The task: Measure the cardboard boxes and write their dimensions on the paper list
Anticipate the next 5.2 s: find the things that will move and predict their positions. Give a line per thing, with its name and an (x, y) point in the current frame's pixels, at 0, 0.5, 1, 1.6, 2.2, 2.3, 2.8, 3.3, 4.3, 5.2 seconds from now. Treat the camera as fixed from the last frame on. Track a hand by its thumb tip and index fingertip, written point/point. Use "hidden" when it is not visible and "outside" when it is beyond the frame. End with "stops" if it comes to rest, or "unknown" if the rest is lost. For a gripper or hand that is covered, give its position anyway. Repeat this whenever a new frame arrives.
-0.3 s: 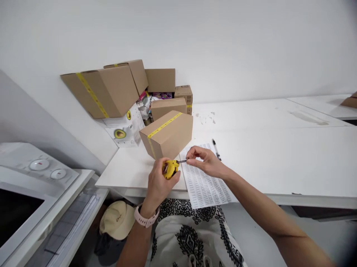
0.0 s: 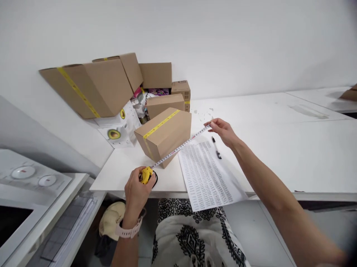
cardboard box with yellow tape: (166, 136) (163, 132) (189, 151) (197, 157) stops
yellow tape measure: (146, 175) (150, 165) (136, 167) (139, 155) (138, 156) (137, 157) (147, 155) (147, 155) (146, 155) (248, 246)
left hand: (152, 173)/(146, 169) (155, 162)/(152, 155) (149, 160)/(150, 167) (153, 150)/(153, 158) (150, 152)/(150, 159) (149, 154)/(149, 161) (157, 153)/(156, 159) (158, 153)/(156, 159) (160, 156)/(156, 158) (252, 233)/(242, 217)
right hand: (208, 124)/(209, 126) (191, 123)/(193, 127) (225, 131)/(226, 136) (225, 135)/(227, 139) (221, 138)/(223, 139) (220, 138)/(223, 139) (219, 138)/(222, 139) (219, 138)/(222, 139) (219, 138)/(226, 143) (192, 129)/(198, 129)

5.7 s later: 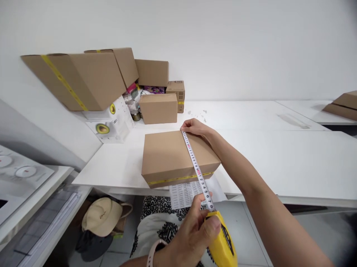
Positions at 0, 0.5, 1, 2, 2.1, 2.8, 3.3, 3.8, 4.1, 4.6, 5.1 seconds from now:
yellow tape measure: (221, 240) (207, 198) (206, 198) (198, 199) (196, 204) (127, 177) (136, 170) (192, 200) (199, 195) (207, 196) (210, 199)
left hand: (220, 218)/(216, 197) (205, 180)/(206, 176) (204, 179)/(203, 170) (198, 191)/(200, 185) (198, 199)/(200, 191) (117, 169)/(126, 161) (133, 152)/(141, 151) (192, 178)/(197, 183) (198, 173)/(201, 179) (205, 171)/(207, 172) (207, 174)/(207, 171)
right hand: (183, 132)/(184, 131) (186, 129)/(188, 132) (186, 129)/(188, 132) (193, 118)/(195, 118) (199, 117)/(200, 117) (214, 161)/(210, 149) (210, 134)/(209, 128) (186, 122)/(186, 126) (185, 126)/(191, 130) (184, 127)/(193, 131) (185, 128)/(193, 131)

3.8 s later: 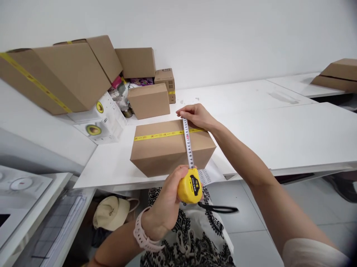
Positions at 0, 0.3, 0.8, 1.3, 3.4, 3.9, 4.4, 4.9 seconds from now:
cardboard box with yellow tape: (172, 147) (172, 147) (172, 147) (172, 147) (167, 116) stops
yellow tape measure: (190, 186) (196, 181) (204, 181) (206, 184) (140, 131) (163, 155) (163, 146) (158, 146)
black and clear pen: hidden hidden hidden hidden (200, 135) (205, 135) (213, 122) (211, 126)
left hand: (189, 166)/(195, 170) (194, 160)/(198, 166) (201, 157)/(203, 158) (203, 159)/(204, 157) (134, 125)/(135, 126) (168, 157)/(166, 155) (165, 146)/(163, 142) (179, 145)/(181, 138)
right hand: (177, 112)/(178, 116) (178, 116)/(184, 119) (177, 118)/(186, 120) (178, 118)/(187, 120) (189, 111)/(188, 116) (204, 134)/(201, 130) (208, 122)/(210, 121) (200, 125)/(199, 130)

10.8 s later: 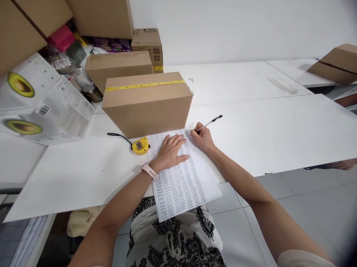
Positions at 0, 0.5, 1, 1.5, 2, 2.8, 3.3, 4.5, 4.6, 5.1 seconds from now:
cardboard box with yellow tape: (148, 105) (148, 105) (148, 105) (148, 105) (148, 105) (148, 105) (148, 105) (152, 127) (151, 133) (137, 140)
yellow tape measure: (140, 146) (140, 146) (140, 146) (140, 146) (140, 146) (157, 170) (111, 154) (87, 124) (88, 122) (78, 123)
black and clear pen: (208, 124) (208, 124) (208, 124) (208, 124) (201, 140) (185, 177) stops
left hand: (189, 155)/(186, 141) (188, 155)/(186, 141) (188, 155)/(186, 141) (188, 156)/(186, 141) (174, 146)/(174, 141) (162, 183)/(158, 155) (124, 163)/(120, 140) (89, 116)/(97, 122) (92, 113)/(100, 120) (82, 112)/(100, 121)
right hand: (192, 132)/(196, 133) (192, 131)/(196, 133) (192, 132)/(196, 133) (192, 131)/(196, 133) (199, 130)/(192, 129) (172, 159)/(166, 158) (200, 125)/(198, 124) (188, 96)/(191, 101) (185, 100)/(190, 105) (184, 101)/(189, 104)

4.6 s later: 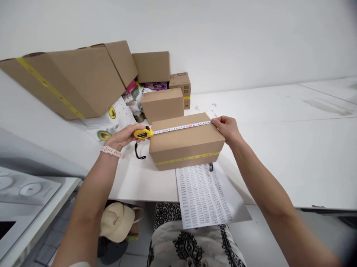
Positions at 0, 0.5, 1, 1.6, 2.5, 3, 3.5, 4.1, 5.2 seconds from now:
yellow tape measure: (143, 133) (138, 133) (139, 133) (139, 133) (139, 134) (139, 158) (203, 173) (202, 173) (195, 175)
left hand: (147, 127)/(149, 132) (143, 126)/(148, 133) (145, 126)/(147, 134) (145, 126)/(147, 133) (143, 129)/(145, 134) (147, 159)/(155, 146) (211, 157)/(210, 151) (206, 157)/(211, 152) (200, 163)/(204, 152)
right hand: (210, 120)/(215, 124) (209, 120)/(214, 123) (209, 121)/(214, 123) (209, 120)/(217, 124) (209, 122)/(215, 127) (211, 103)/(218, 108) (181, 110)/(188, 106) (190, 122)/(192, 119) (184, 102)/(190, 104)

